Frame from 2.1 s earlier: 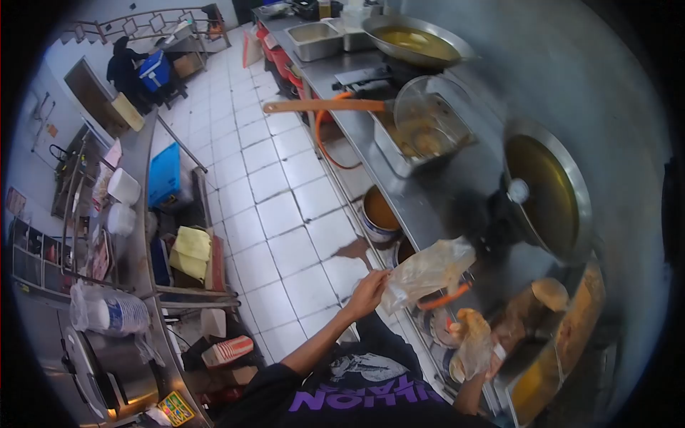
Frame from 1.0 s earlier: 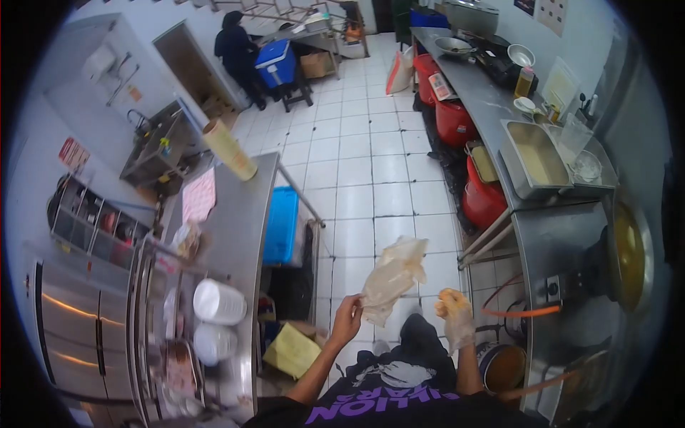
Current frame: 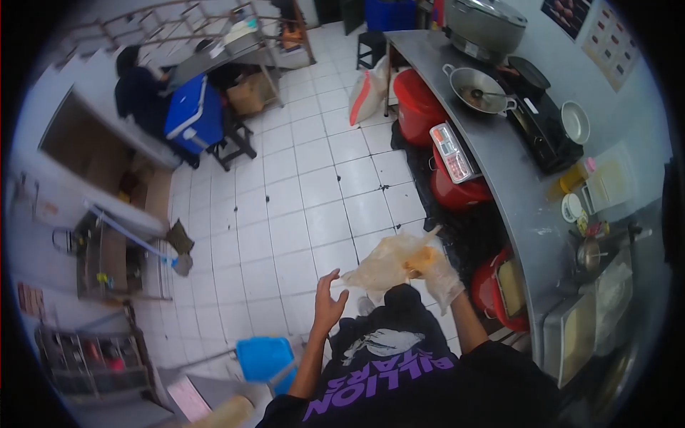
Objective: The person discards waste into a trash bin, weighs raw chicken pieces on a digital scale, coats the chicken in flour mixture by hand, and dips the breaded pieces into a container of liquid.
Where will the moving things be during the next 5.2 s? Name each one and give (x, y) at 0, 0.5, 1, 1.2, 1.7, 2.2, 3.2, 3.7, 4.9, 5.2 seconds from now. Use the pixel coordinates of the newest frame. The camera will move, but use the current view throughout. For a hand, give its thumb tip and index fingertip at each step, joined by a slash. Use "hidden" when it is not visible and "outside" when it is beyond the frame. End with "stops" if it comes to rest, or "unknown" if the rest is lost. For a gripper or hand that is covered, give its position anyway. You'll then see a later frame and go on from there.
crumpled translucent plastic bag: (387, 264) (359, 97) (346, 38) (360, 30) (382, 18) (397, 28) (433, 23) hidden hidden hidden
left hand: (345, 290)/(339, 274) (310, 224)/(310, 220) (286, 120)/(287, 124) (306, 43)/(307, 47) (389, 6)/(390, 9) (424, 29)/(422, 33) (435, 9)/(435, 14) (377, 31)/(378, 35) (373, 75)/(374, 80) (442, 113)/(454, 116)
right hand: (410, 265)/(406, 256) (374, 100)/(373, 100) (354, 40)/(356, 40) (367, 33)/(371, 32) (384, 20)/(387, 19) (392, 27)/(395, 26) (426, 24)/(434, 27) (394, 21)/(395, 22) (398, 81)/(404, 83) (404, 153)/(409, 155)

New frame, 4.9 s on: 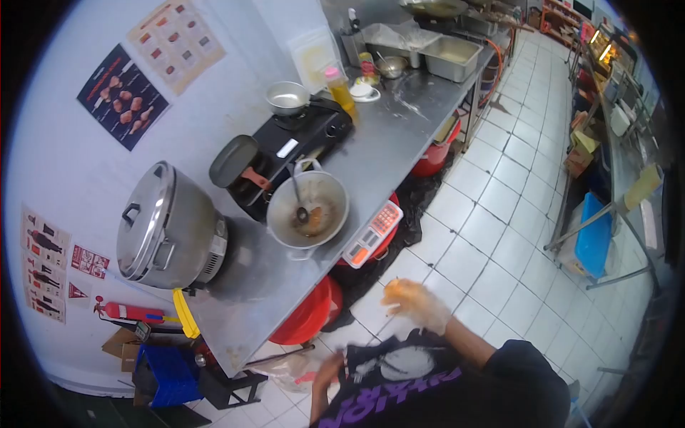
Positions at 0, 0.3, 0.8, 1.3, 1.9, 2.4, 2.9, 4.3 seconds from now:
small white digital scale: (364, 91) (364, 91) (364, 91) (365, 93) (366, 102) (423, 100) (536, 61) (537, 25)
left hand: (343, 358)/(344, 355) (391, 229)/(383, 216) (381, 94)/(371, 89) (374, 99)/(357, 85) (373, 105)/(354, 90) (428, 100)/(406, 88) (537, 65)/(527, 55) (533, 25)/(533, 25)
right hand: (402, 290)/(393, 284) (493, 221)/(485, 220) (514, 138)/(510, 138) (516, 96)/(511, 97) (539, 90)/(537, 94) (570, 88)/(566, 88) (546, 65)/(542, 65) (549, 24)/(546, 25)

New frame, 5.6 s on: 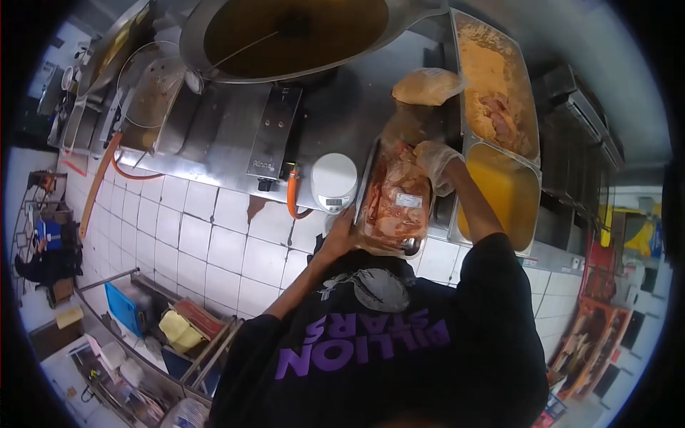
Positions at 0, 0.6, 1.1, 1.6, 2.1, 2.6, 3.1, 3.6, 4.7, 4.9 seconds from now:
pale raw chicken piece: hidden hidden hidden hidden (415, 158) (331, 171) (326, 179) (325, 182) hidden hidden
left hand: (356, 226)/(354, 204) (363, 235)/(364, 212) (369, 236)/(364, 213) (375, 237)/(371, 218) (353, 222)/(350, 205) (358, 244)/(356, 228) (352, 250)/(350, 236) (358, 250)/(356, 237) (363, 247)/(356, 230) (364, 247)/(358, 232)
right hand: (421, 158)/(420, 150) (400, 148)/(401, 143) (413, 152)/(415, 145) (416, 165)/(420, 158) (414, 163)/(420, 156) (339, 174)/(342, 163) (344, 170)/(348, 170) (328, 182)/(332, 175) (409, 156)/(410, 152) (408, 155)/(409, 151)

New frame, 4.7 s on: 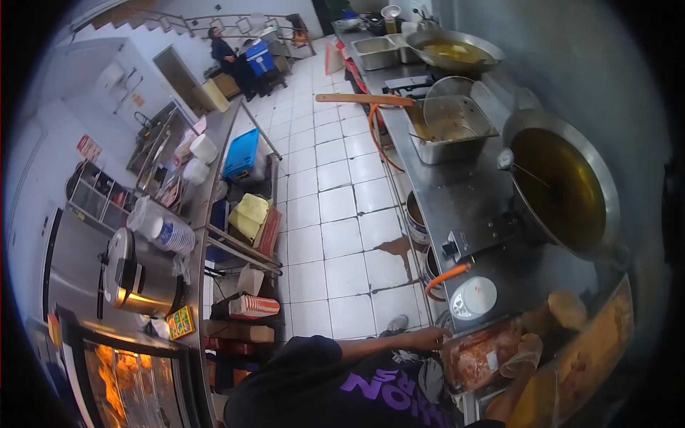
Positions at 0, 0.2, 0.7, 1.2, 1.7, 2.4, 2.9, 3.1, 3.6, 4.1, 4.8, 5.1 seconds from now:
red raw chicken piece: hidden hidden hidden hidden hidden hidden hidden hidden (526, 341) (507, 314) (483, 292) (483, 292)
right hand: (523, 334)/(525, 333) (524, 332)/(526, 332) (526, 336)/(528, 335) (528, 339)/(530, 338) (523, 326)/(526, 325) (522, 325)/(524, 323) (548, 348)/(550, 348) (546, 354)/(548, 354) (531, 334)/(533, 330) (521, 310)/(526, 303) (500, 298)/(505, 290) (514, 303)/(521, 289)

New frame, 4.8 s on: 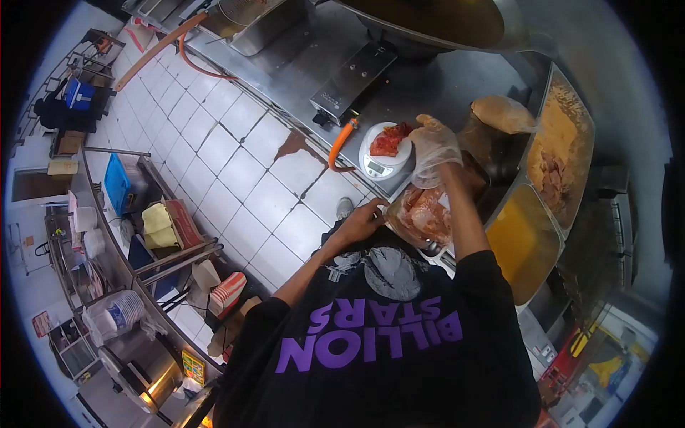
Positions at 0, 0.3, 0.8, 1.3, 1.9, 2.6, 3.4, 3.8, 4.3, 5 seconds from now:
red raw chicken piece: (390, 140) (390, 140) (383, 142) (472, 141) (549, 188) stops
right hand: (415, 135)/(415, 124) (431, 136)/(431, 116) (372, 142)/(377, 143) (494, 142)/(506, 146) (486, 180)/(487, 170) (464, 173)/(464, 168) (460, 177)/(465, 172) (455, 175)/(460, 172) (496, 180)/(498, 186) (457, 166)/(460, 169)

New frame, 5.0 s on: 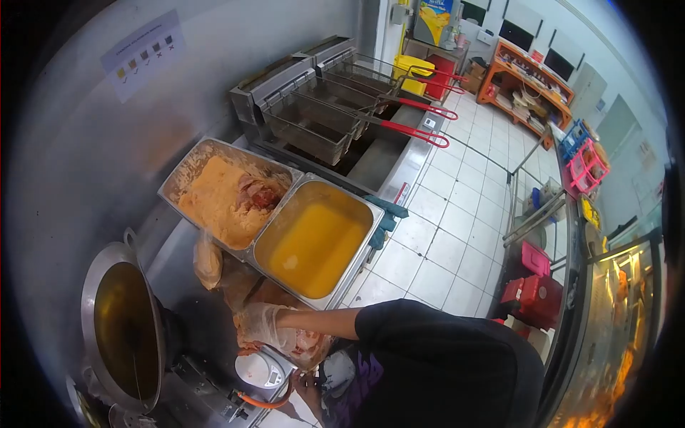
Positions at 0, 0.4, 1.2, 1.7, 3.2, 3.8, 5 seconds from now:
red raw chicken piece: (247, 342) (244, 340) (241, 380) (240, 378) (251, 206) stops
right hand: (245, 335)/(248, 330) (246, 339)/(245, 333) (252, 366)/(244, 366) (234, 378)/(222, 374) (268, 292)/(268, 289) (275, 296)/(277, 293) (235, 279)/(232, 278)

